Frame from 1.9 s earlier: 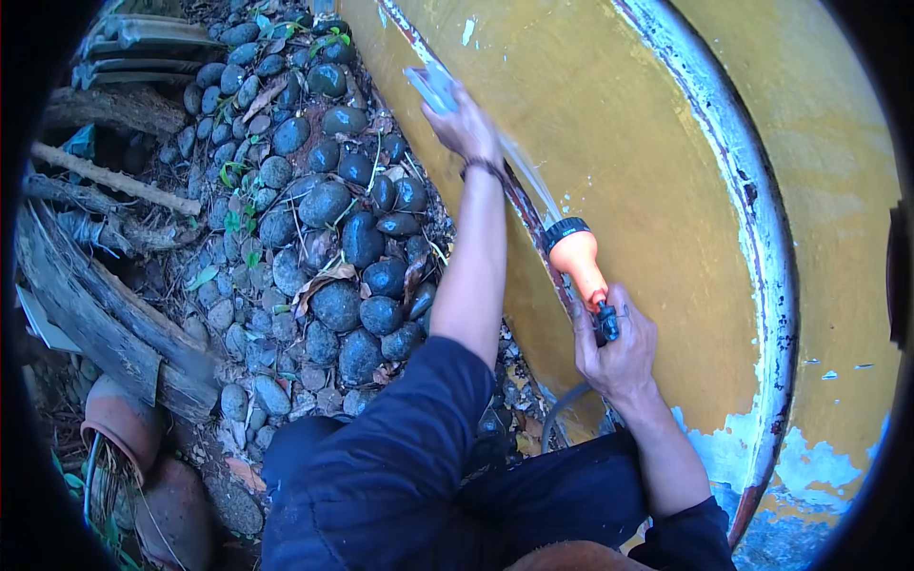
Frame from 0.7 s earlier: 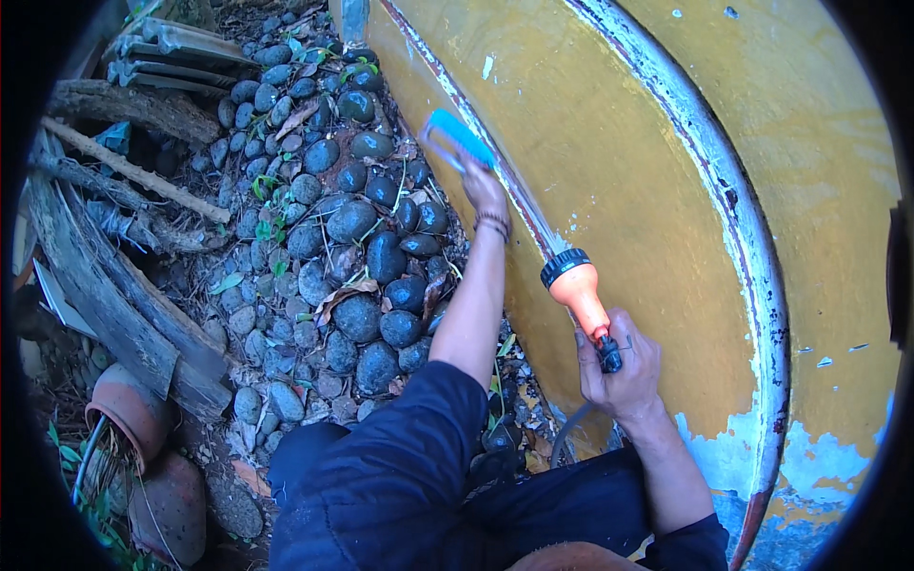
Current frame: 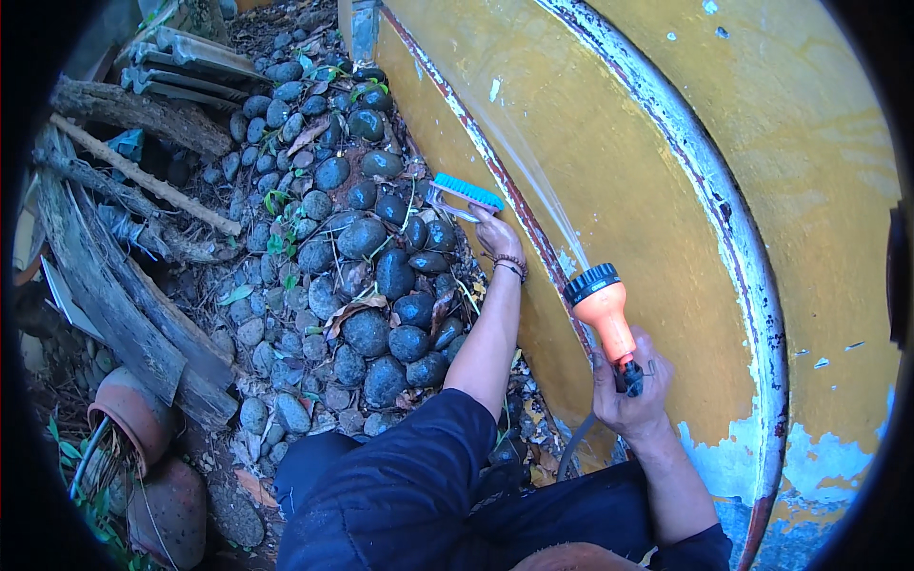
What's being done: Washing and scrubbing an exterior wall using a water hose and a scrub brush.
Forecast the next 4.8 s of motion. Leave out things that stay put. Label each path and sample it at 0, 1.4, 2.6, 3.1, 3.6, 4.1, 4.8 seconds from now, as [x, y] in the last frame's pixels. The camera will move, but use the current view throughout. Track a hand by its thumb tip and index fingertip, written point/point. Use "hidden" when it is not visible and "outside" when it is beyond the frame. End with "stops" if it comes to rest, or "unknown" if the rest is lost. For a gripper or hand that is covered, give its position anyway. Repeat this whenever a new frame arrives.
scrub brush with teal bristles: [464, 197] [470, 190] [556, 75] [573, 48] [555, 52] outside outside
orange spray nozzle with hose: [604, 314] [628, 317] [722, 310] [693, 290] [703, 365] [600, 4] outside
left hand: [467, 201]/[496, 207] [473, 199]/[497, 214] [555, 86]/[559, 88] [597, 53]/[561, 31] [573, 56]/[544, 54] outside outside
right hand: [595, 357]/[614, 341] [609, 361]/[635, 337] [696, 352]/[700, 338] [675, 338]/[689, 330] [694, 400]/[699, 386] [609, 9]/[626, 25] outside

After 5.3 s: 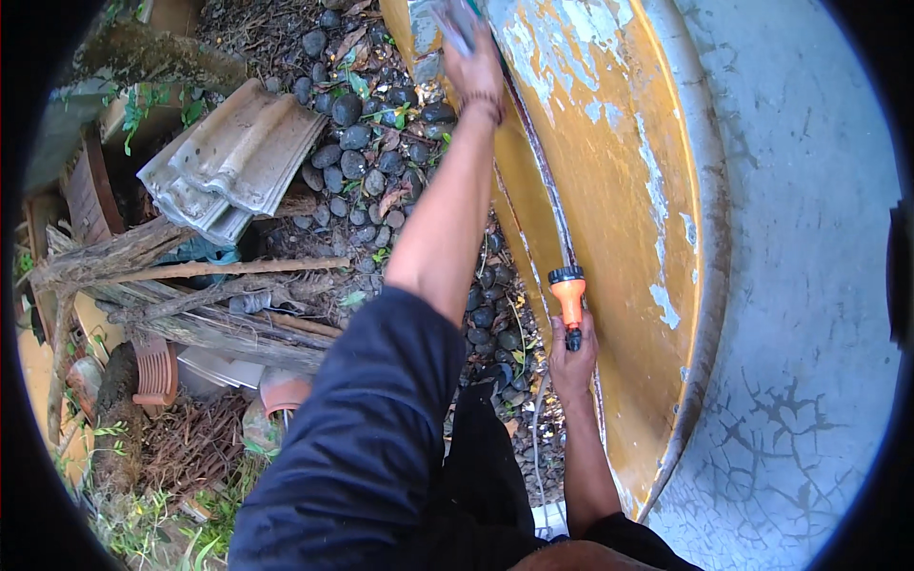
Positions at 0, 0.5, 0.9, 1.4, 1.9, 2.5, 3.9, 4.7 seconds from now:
scrub brush with teal bristles: [457, 21] [457, 16] [496, 86] [604, 139] [637, 136] outside outside [654, 230]
orange spray nozzle with hose: [570, 300] [571, 215] [572, 283] [640, 397] [673, 418] [673, 401] [703, 375] [689, 455]
left hand: [483, 29]/[470, 32] [477, 19]/[463, 24] [489, 83]/[477, 88] [619, 137]/[565, 128] [676, 154]/[598, 91] outside outside [691, 250]/[627, 225]
right hand: [554, 325]/[569, 317] [551, 246]/[568, 247] [548, 312]/[565, 308] [614, 423]/[627, 423] [646, 449]/[653, 440] [647, 437]/[662, 423] [664, 425]/[672, 408] [658, 480]/[663, 457]

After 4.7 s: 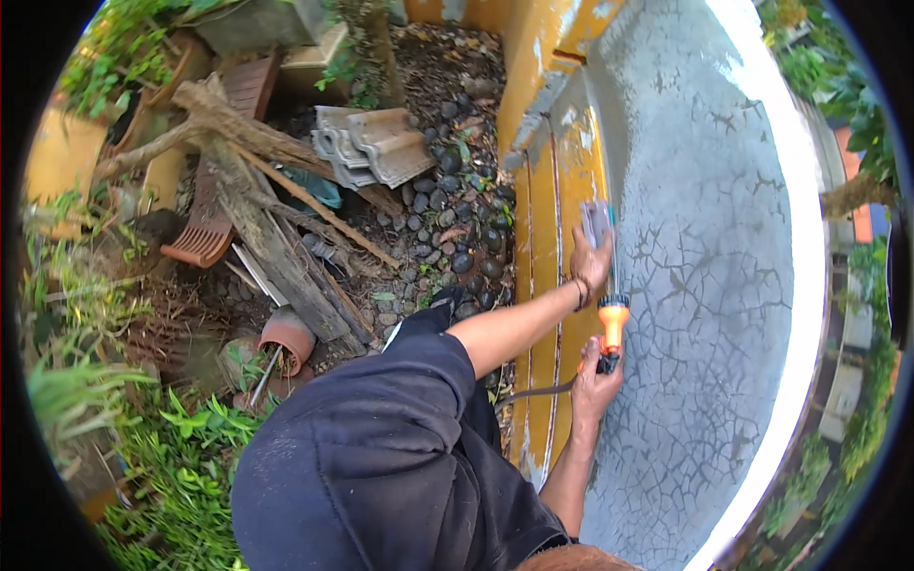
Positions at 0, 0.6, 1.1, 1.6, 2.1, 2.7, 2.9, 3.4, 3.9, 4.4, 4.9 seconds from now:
scrub brush with teal bristles: [597, 224] [598, 297] [603, 292] [604, 279] [604, 307] [585, 388] [588, 388] [535, 452] [554, 478] [582, 486] [567, 508]
orange spray nozzle with hose: [613, 327] [595, 410] [609, 409] [611, 421] [607, 427] [588, 482] [578, 502] [546, 546] outside outside outside
left hand: [612, 230]/[587, 225] [610, 305]/[593, 294] [617, 309]/[597, 294] [617, 303]/[599, 293] [616, 322]/[597, 307] [592, 386]/[579, 379] [590, 387]/[582, 381] [540, 447]/[540, 452] [560, 476]/[560, 476] [584, 490]/[574, 474] [575, 512]/[565, 485]
right hand: [593, 339]/[597, 337] [579, 427]/[587, 425] [592, 424]/[598, 421] [592, 437]/[597, 434] [589, 442]/[596, 437] [577, 485]/[581, 486] [567, 503]/[568, 507] [534, 547]/[537, 548] outside outside outside

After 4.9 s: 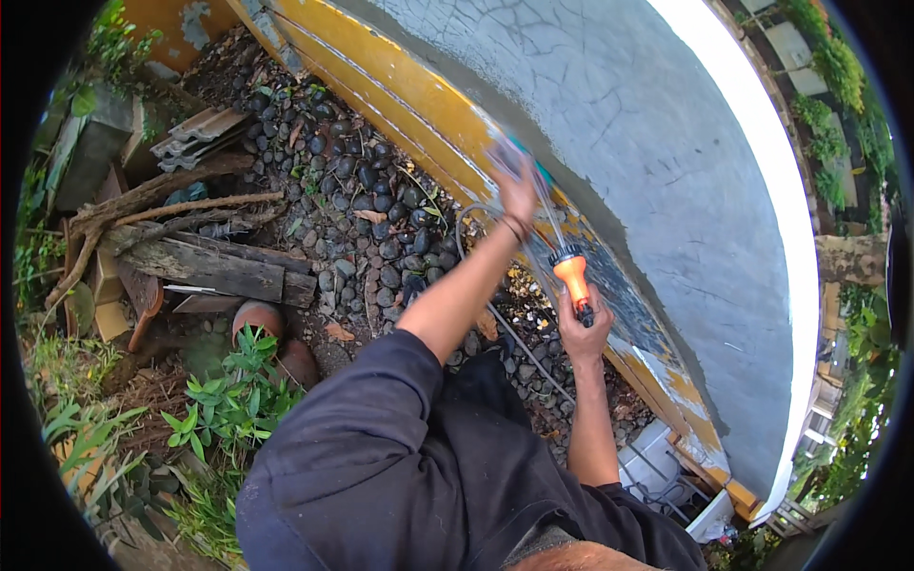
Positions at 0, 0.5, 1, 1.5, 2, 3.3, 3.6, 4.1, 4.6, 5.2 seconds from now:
scrub brush with teal bristles: [518, 161] [518, 162] [478, 125] [479, 129] [536, 182] [596, 254] [622, 288] [609, 340] [616, 370] [641, 385]
orange spray nozzle with hose: [573, 278] [624, 314] [635, 327] [631, 333] [647, 354] [642, 375] [646, 384] [639, 360] [655, 366] [654, 375]
left hand: [522, 147]/[487, 144] [515, 154]/[486, 142] [472, 109]/[466, 107] [473, 120]/[473, 118] [535, 178]/[518, 167] [586, 238]/[570, 223] [615, 279]/[598, 265] [608, 339]/[615, 341] [613, 372]/[617, 364] [635, 381]/[626, 379]
right hand: [569, 291]/[578, 296] [614, 323]/[620, 327] [628, 337]/[635, 339] [623, 344]/[632, 345] [638, 361]/[642, 365] [633, 381]/[638, 381] [639, 388]/[642, 388] [616, 376]/[627, 358] [663, 365]/[637, 361] [657, 399]/[659, 394]

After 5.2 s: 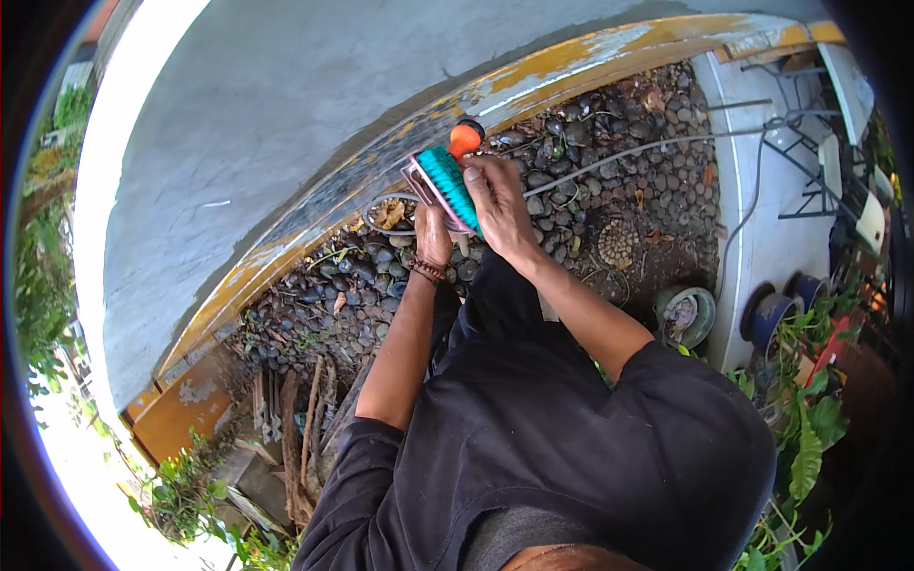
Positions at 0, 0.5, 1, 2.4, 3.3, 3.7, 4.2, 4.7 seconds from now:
scrub brush with teal bristles: [444, 190] [556, 135] [545, 81] [604, 42] [542, 60] [505, 85] [515, 108] [554, 90]
orange spray nozzle with hose: [464, 141] [471, 118] [468, 127] [506, 119] [492, 116] [480, 121] [488, 131] [530, 109]
left hand: [437, 196]/[453, 190] [479, 176]/[470, 161] [494, 160]/[493, 148] [517, 155]/[516, 145] [497, 154]/[498, 153] [487, 159]/[487, 158] [502, 158]/[501, 156] [541, 135]/[540, 130]
right hand: [466, 175]/[480, 153] [551, 148]/[548, 136] [575, 72]/[561, 66] [617, 29]/[624, 37] [558, 44]/[571, 51] [515, 70]/[531, 68] [530, 95]/[533, 100] [572, 78]/[575, 81]

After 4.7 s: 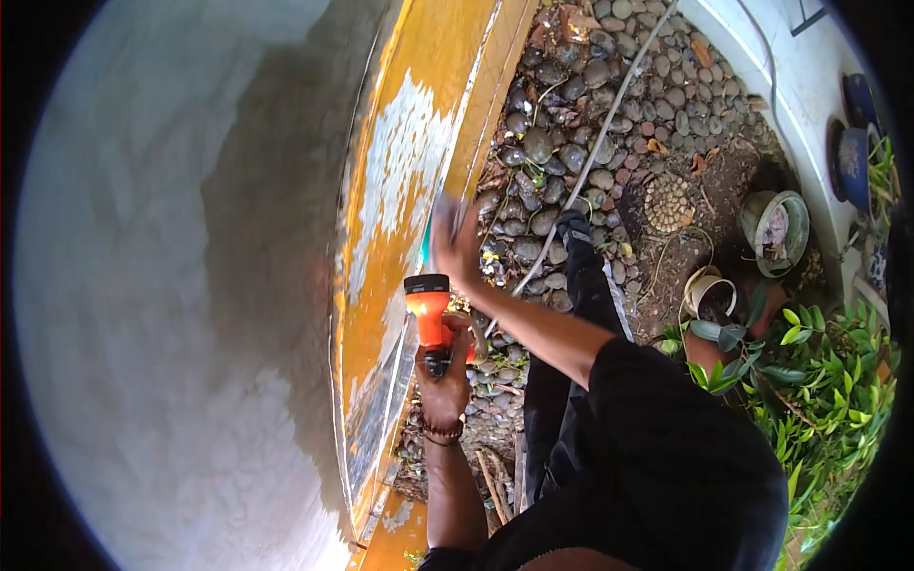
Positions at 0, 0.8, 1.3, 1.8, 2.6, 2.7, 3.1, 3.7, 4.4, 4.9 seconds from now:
scrub brush with teal bristles: [441, 231] outside [505, 22] [453, 181] [495, 70] [486, 138] [482, 152] [462, 212] [544, 75] [535, 83]
orange spray nozzle with hose: [430, 315] [454, 282] [474, 285] [463, 276] [470, 286] [474, 273] [468, 247] [499, 234] [515, 164] [526, 166]
left hand: [463, 339]/[459, 326] [491, 299]/[487, 286] [508, 303]/[504, 289] [501, 298]/[495, 288] [509, 297]/[505, 284] [510, 289]/[506, 280] [505, 260]/[502, 255] [524, 255]/[517, 247] [537, 201]/[515, 216] [551, 215]/[521, 225]
right hand: [445, 191]/[457, 179] outside [498, 6]/[506, 8] [448, 149]/[460, 139] [496, 70]/[496, 76] [488, 108]/[487, 113] [481, 119]/[488, 120] [464, 187]/[462, 199] [535, 38]/[532, 55] [523, 41]/[525, 59]

